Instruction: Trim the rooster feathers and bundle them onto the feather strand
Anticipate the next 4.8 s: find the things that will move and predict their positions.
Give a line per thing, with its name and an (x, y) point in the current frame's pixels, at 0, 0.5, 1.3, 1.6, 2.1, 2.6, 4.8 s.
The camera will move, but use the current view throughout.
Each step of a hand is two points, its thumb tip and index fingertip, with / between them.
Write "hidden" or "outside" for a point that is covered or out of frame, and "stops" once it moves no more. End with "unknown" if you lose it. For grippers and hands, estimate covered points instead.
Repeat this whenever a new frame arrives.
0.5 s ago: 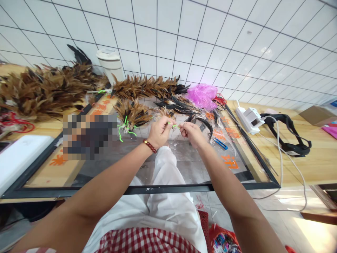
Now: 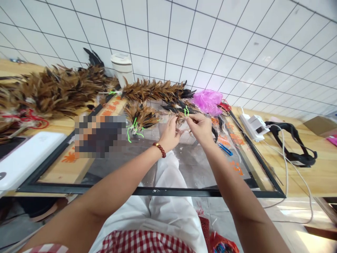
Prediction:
small bunch of brown feathers: (178, 122) (171, 121) (162, 119) (159, 119) (159, 119) (159, 120) hidden
short neon green string: (186, 112) (147, 129) stops
right hand: (187, 117)/(185, 119) (171, 114)/(171, 110) (174, 130)/(164, 125) (187, 122)/(179, 119) (179, 108)/(177, 105) (192, 97)/(191, 100) (157, 113)/(147, 109)

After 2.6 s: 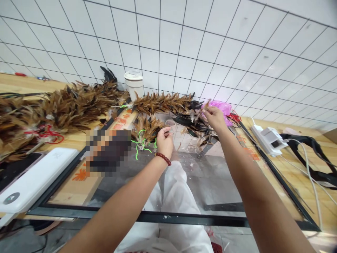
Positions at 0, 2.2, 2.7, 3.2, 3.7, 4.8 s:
small bunch of brown feathers: (169, 133) hidden (190, 142) (189, 142) (187, 140) (177, 136)
right hand: (203, 110)/(201, 113) (168, 128)/(158, 123) (193, 139)/(192, 142) (191, 145)/(193, 146) (193, 141)/(191, 141) (192, 126)/(187, 126)

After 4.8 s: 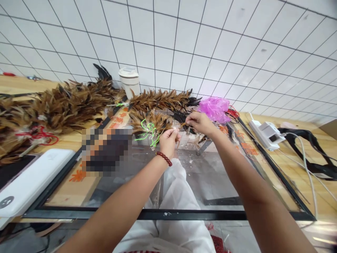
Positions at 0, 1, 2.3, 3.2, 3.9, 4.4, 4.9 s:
small bunch of brown feathers: (175, 134) (182, 139) (174, 137) (174, 136) (175, 136) stops
left hand: (180, 129)/(180, 132) (186, 133)/(186, 133) (175, 127)/(174, 130) (176, 128)/(176, 131) (177, 128)/(176, 132) (177, 128)/(177, 132) (180, 129)/(178, 132)
right hand: (190, 123)/(185, 123) (192, 141)/(186, 139) (191, 132)/(185, 131) (192, 126)/(191, 124) (205, 113)/(202, 110) (187, 124)/(183, 122) (202, 121)/(203, 122)

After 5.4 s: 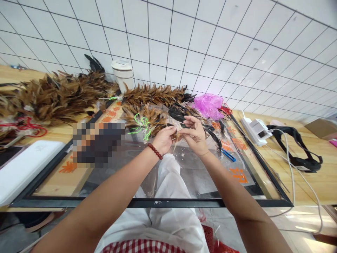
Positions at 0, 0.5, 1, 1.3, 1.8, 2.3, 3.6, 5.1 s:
left hand: (179, 128)/(178, 129) (181, 127)/(179, 129) (183, 130)/(182, 131) (185, 131)/(183, 133) (186, 132)/(184, 133) (187, 131)/(186, 135) (181, 129)/(181, 129) (187, 132)/(185, 135)
right hand: (182, 133)/(179, 133) (179, 134)/(179, 129) (184, 129)/(182, 130) (188, 124)/(185, 122) (185, 128)/(182, 126) (185, 129)/(185, 132) (186, 131)/(180, 131) (185, 129)/(184, 130)

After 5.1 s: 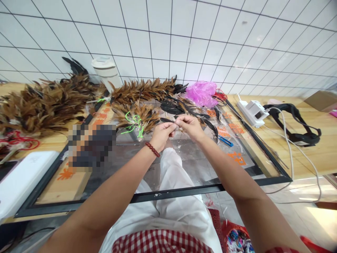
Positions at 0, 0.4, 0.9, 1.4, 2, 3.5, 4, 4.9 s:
small bunch of brown feathers: (174, 127) (168, 126) (168, 126) (169, 127) (171, 128) (161, 122) (167, 122) (170, 124)
left hand: (179, 124)/(177, 127) (173, 120)/(171, 123) (171, 119)/(170, 121) (174, 120)/(172, 121) (175, 122)/(172, 123) (164, 114)/(163, 117) (171, 118)/(168, 120) (174, 120)/(172, 122)
right hand: (176, 121)/(176, 122) (176, 123)/(175, 124) (182, 116)/(184, 118) (173, 128)/(175, 129) (174, 122)/(174, 121) (174, 133)/(170, 131) (173, 120)/(174, 125) (175, 121)/(172, 115)

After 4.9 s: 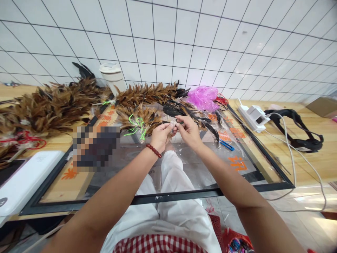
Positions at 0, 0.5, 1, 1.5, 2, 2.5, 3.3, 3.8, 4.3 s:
small bunch of brown feathers: (172, 127) (173, 130) (169, 129) (170, 128) (171, 129) (177, 133) (170, 129) (176, 131) (176, 131)
left hand: (176, 124)/(174, 125) (179, 126)/(177, 129) (174, 122)/(173, 125) (172, 122)/(171, 124) (173, 121)/(172, 124) (182, 128)/(180, 130) (175, 123)/(174, 127) (182, 129)/(180, 132) (180, 128)/(179, 132)
right hand: (177, 124)/(174, 119) (177, 124)/(174, 122) (187, 128)/(187, 129) (184, 126)/(183, 129) (178, 126)/(179, 124) (183, 128)/(181, 130) (182, 133)/(179, 133) (182, 128)/(177, 123) (184, 128)/(174, 122)

